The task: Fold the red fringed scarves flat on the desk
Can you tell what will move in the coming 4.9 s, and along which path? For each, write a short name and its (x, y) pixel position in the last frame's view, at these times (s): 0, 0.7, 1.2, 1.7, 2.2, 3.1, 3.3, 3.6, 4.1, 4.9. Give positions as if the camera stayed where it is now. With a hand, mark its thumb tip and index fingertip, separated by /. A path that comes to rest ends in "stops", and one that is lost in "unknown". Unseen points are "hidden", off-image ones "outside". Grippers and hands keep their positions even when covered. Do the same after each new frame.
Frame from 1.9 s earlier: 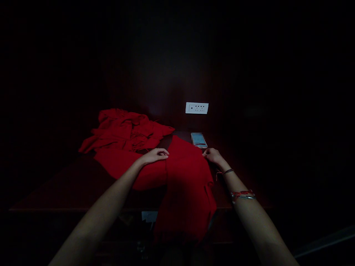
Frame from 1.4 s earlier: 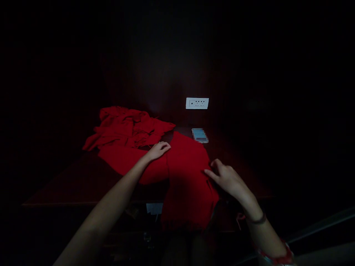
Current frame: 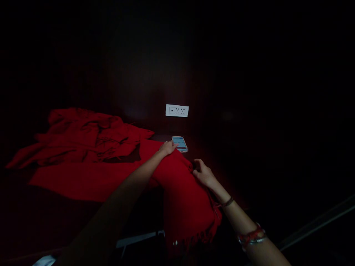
red fringed scarf: (172, 170) (172, 170) (165, 168) (163, 168) (168, 175) (173, 172) (169, 170) (166, 168) (153, 169) (158, 168)
left hand: (177, 145)/(173, 145) (174, 143)/(172, 142) (144, 162)/(143, 161) (146, 150)/(149, 146) (180, 159)/(178, 151) (162, 186)/(172, 183) (158, 192)/(171, 189) (159, 175)/(162, 163) (135, 150)/(137, 149) (160, 149)/(159, 143)
right hand: (195, 172)/(193, 162) (191, 171)/(192, 162) (166, 200)/(167, 187) (176, 193)/(175, 179) (195, 177)/(191, 171) (197, 172)/(192, 164) (185, 163)/(184, 152) (171, 167)/(172, 157) (152, 163)/(153, 154) (160, 151)/(162, 143)

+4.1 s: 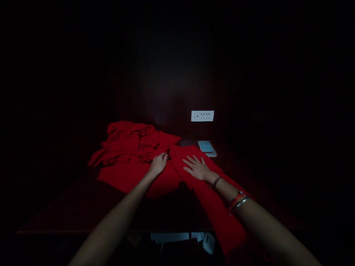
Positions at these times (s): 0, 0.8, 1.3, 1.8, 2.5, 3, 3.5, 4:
red fringed scarf: (184, 173) (188, 172) (184, 170) (185, 169) (185, 171) (195, 176) (191, 173) (191, 174)
left hand: (168, 155)/(169, 154) (188, 154)/(186, 148) (181, 152)/(176, 146) (142, 166)/(136, 158) (124, 125)/(125, 127) (186, 159)/(184, 147) (171, 150)/(169, 145) (181, 148)/(184, 146)
right hand: (184, 168)/(183, 159) (190, 156)/(190, 148) (189, 154)/(192, 150) (192, 148)/(192, 144) (194, 178)/(191, 169) (191, 153)/(193, 151) (195, 156)/(193, 154) (190, 157)/(186, 153)

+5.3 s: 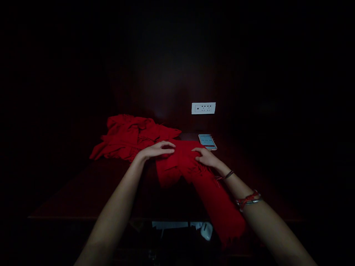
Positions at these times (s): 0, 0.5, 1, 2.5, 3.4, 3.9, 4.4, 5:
red fringed scarf: (191, 168) (192, 170) (191, 170) (192, 170) (191, 169) (192, 170) (191, 173) (198, 182)
left hand: (175, 155)/(178, 148) (181, 147)/(183, 145) (182, 145)/(183, 141) (186, 153)/(185, 144) (188, 154)/(184, 140) (168, 147)/(166, 141) (160, 149)/(162, 143) (171, 171)/(171, 160)
right hand: (196, 158)/(190, 152) (189, 154)/(188, 141) (193, 145)/(190, 143) (192, 149)/(193, 141) (191, 150)/(192, 146) (186, 163)/(188, 152) (186, 176)/(178, 169) (200, 181)/(189, 172)

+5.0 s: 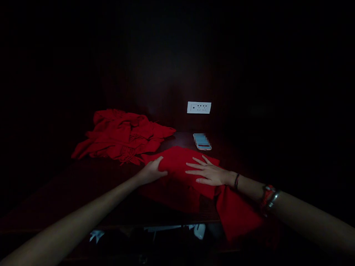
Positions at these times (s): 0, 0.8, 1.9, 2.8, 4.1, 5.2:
red fringed scarf: (194, 182) (187, 173) (190, 176) (188, 177) (195, 175) (189, 169)
right hand: (196, 181)/(185, 173) (206, 178)/(199, 167) (165, 155)/(162, 157) (162, 152)/(159, 154) (185, 161)/(180, 160) (196, 163)/(193, 156)

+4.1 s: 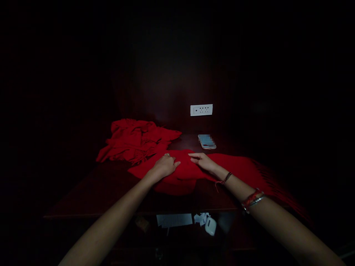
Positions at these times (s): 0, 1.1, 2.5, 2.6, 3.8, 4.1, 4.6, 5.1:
red fringed scarf: (200, 171) (195, 167) (198, 164) (198, 164) (201, 171) (201, 166) stops
left hand: (181, 164)/(177, 164) (169, 163)/(168, 158) (178, 154)/(175, 151) (178, 156)/(175, 151) (178, 174)/(171, 165) (183, 169)/(170, 154) (179, 166)/(178, 146) (181, 158)/(165, 151)
right hand: (191, 159)/(185, 158) (201, 160)/(197, 154) (233, 148)/(228, 147) (235, 148)/(229, 147) (214, 178)/(211, 166) (206, 171)/(205, 159) (208, 168)/(210, 152) (204, 174)/(204, 157)

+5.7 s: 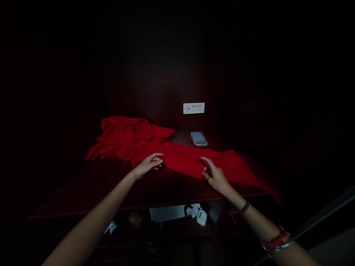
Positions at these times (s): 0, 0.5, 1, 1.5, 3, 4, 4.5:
left hand: (165, 161)/(165, 155) (173, 153)/(171, 151) (167, 169)/(161, 168) (162, 163)/(158, 161) (174, 154)/(172, 145) (170, 160)/(166, 152) (180, 151)/(180, 145)
right hand: (204, 173)/(200, 158) (203, 172)/(201, 157) (205, 171)/(203, 158) (207, 172)/(202, 159) (222, 166)/(222, 163) (207, 153)/(206, 147) (200, 159)/(198, 149)

